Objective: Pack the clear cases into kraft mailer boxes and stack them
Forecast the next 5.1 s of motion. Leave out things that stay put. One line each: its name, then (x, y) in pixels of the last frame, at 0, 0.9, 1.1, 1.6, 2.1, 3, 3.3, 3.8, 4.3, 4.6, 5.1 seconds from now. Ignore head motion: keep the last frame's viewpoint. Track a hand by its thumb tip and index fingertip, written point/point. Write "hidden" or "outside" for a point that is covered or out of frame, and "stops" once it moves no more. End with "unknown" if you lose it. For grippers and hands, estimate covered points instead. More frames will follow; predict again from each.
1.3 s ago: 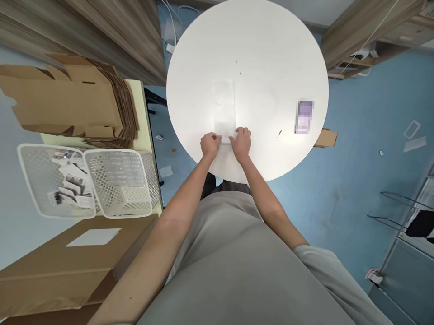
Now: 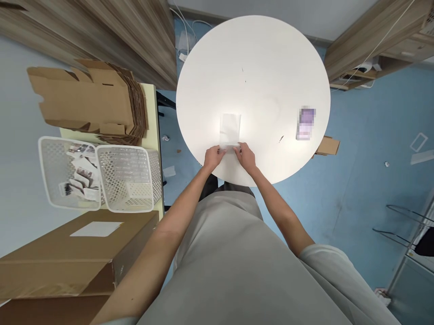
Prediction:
clear case in white foam wrap: (230, 135) (229, 140) (229, 146) (229, 147) (229, 146) (230, 146) (227, 146) (232, 162) (232, 172) (223, 164) (205, 129)
left hand: (227, 150)/(224, 154) (224, 157)/(231, 142) (224, 164)/(231, 150) (226, 165)/(230, 153) (227, 158)/(229, 151) (222, 149)/(218, 146) (228, 152)/(226, 153) (230, 162)/(224, 160) unknown
right hand: (234, 147)/(235, 145) (233, 156)/(229, 144) (232, 163)/(230, 151) (231, 164)/(229, 153) (229, 159)/(230, 152) (238, 143)/(238, 139) (236, 143)/(234, 144) (239, 162)/(239, 163) (236, 175)/(239, 174) (227, 167)/(231, 165) (212, 131)/(214, 130)

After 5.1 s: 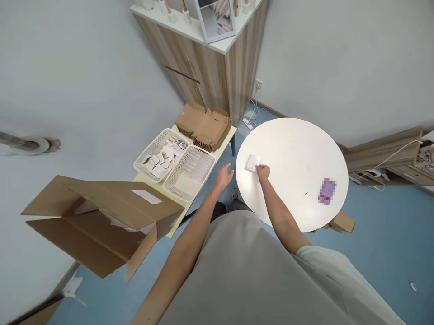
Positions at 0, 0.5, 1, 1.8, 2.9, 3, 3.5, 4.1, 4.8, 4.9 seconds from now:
kraft mailer box: (202, 124) (202, 124) (201, 126) (204, 125) (279, 175) (278, 181) (276, 186) (277, 185) (274, 188) (273, 188)
left hand: (233, 171)/(233, 164) (220, 147)/(216, 141) (218, 145)/(216, 140) (205, 131)/(207, 135) (260, 187)/(266, 189) (257, 193)/(263, 195) (256, 199)/(260, 201) (256, 196)/(260, 183) (254, 190)/(262, 182) (254, 189)/(259, 177)
right hand: (257, 167)/(258, 167) (258, 161)/(261, 158) (233, 149)/(234, 146) (218, 149)/(218, 146) (288, 193)/(290, 192) (288, 201)/(290, 199) (282, 189)/(287, 185) (266, 203)/(283, 188) (264, 204)/(280, 191) (264, 204)/(279, 191)

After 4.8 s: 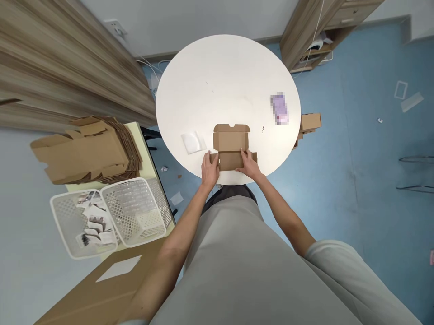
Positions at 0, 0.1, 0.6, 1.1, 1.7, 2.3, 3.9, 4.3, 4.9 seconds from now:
clear case in white foam wrap: (192, 143) (192, 143) (192, 143) (192, 143) (192, 143) (192, 143) (192, 143) (193, 142) (213, 166)
left hand: (217, 167)/(217, 153) (216, 166)/(210, 152) (216, 166)/(212, 162) (221, 164)/(219, 163) (219, 167)/(218, 163) (221, 164)/(219, 160) (199, 153)/(192, 152) (198, 143)/(188, 144) (215, 166)/(207, 167)
right hand: (234, 170)/(239, 146) (235, 171)/(238, 148) (237, 169)/(238, 151) (236, 170)/(238, 150) (236, 171)/(237, 148) (255, 162)/(257, 158) (243, 160)/(248, 165) (245, 159)/(247, 166) (218, 166)/(219, 164)

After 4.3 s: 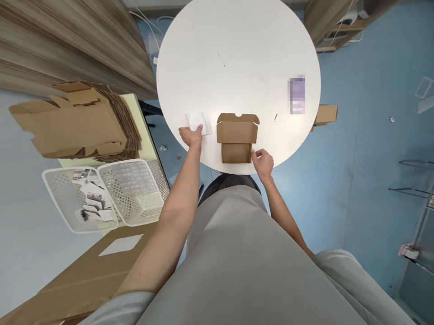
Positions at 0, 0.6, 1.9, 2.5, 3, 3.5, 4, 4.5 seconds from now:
clear case in white foam wrap: (197, 124) (223, 157) (244, 164) (249, 171) stops
kraft mailer box: (237, 140) (238, 138) (238, 138) (237, 138) (238, 138) (240, 130) (240, 142) (239, 142)
left hand: (202, 125)/(191, 125) (221, 154)/(212, 153) (235, 151)/(233, 152) (225, 152)/(222, 149) (224, 128)/(217, 121) (230, 118)/(223, 105) (228, 144)/(224, 132) (223, 137)/(223, 137)
right hand: (253, 149)/(254, 156) (226, 155)/(225, 152) (239, 151)/(240, 153) (251, 154)/(248, 155) (253, 130)/(257, 128) (256, 119)/(258, 111) (252, 146)/(253, 136) (256, 139)/(255, 141)

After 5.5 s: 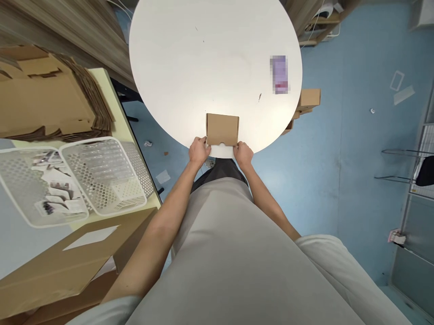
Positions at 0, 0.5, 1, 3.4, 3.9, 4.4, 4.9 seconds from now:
kraft mailer box: (222, 130) (222, 128) (219, 127) (291, 113) (320, 102) (306, 95) (304, 97)
left hand: (208, 147)/(208, 141) (207, 142)/(209, 135) (204, 136)/(205, 138) (276, 123)/(274, 117) (306, 113)/(304, 108) (294, 104)/(293, 100) (293, 106)/(292, 102)
right hand: (236, 147)/(237, 148) (236, 142)/(235, 136) (236, 133)/(234, 131) (308, 122)/(301, 127) (334, 110)/(323, 115) unknown

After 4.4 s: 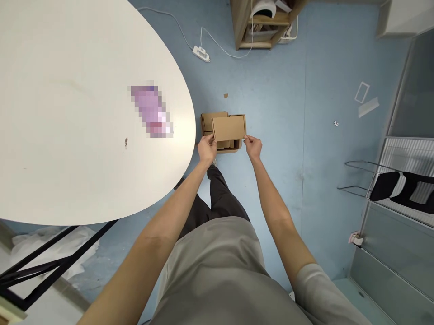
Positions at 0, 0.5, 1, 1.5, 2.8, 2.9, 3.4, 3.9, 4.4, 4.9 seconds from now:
left hand: (215, 140)/(215, 134) (215, 141)/(216, 135) (215, 142)/(216, 136) (216, 152)/(216, 146) outside outside outside outside outside outside

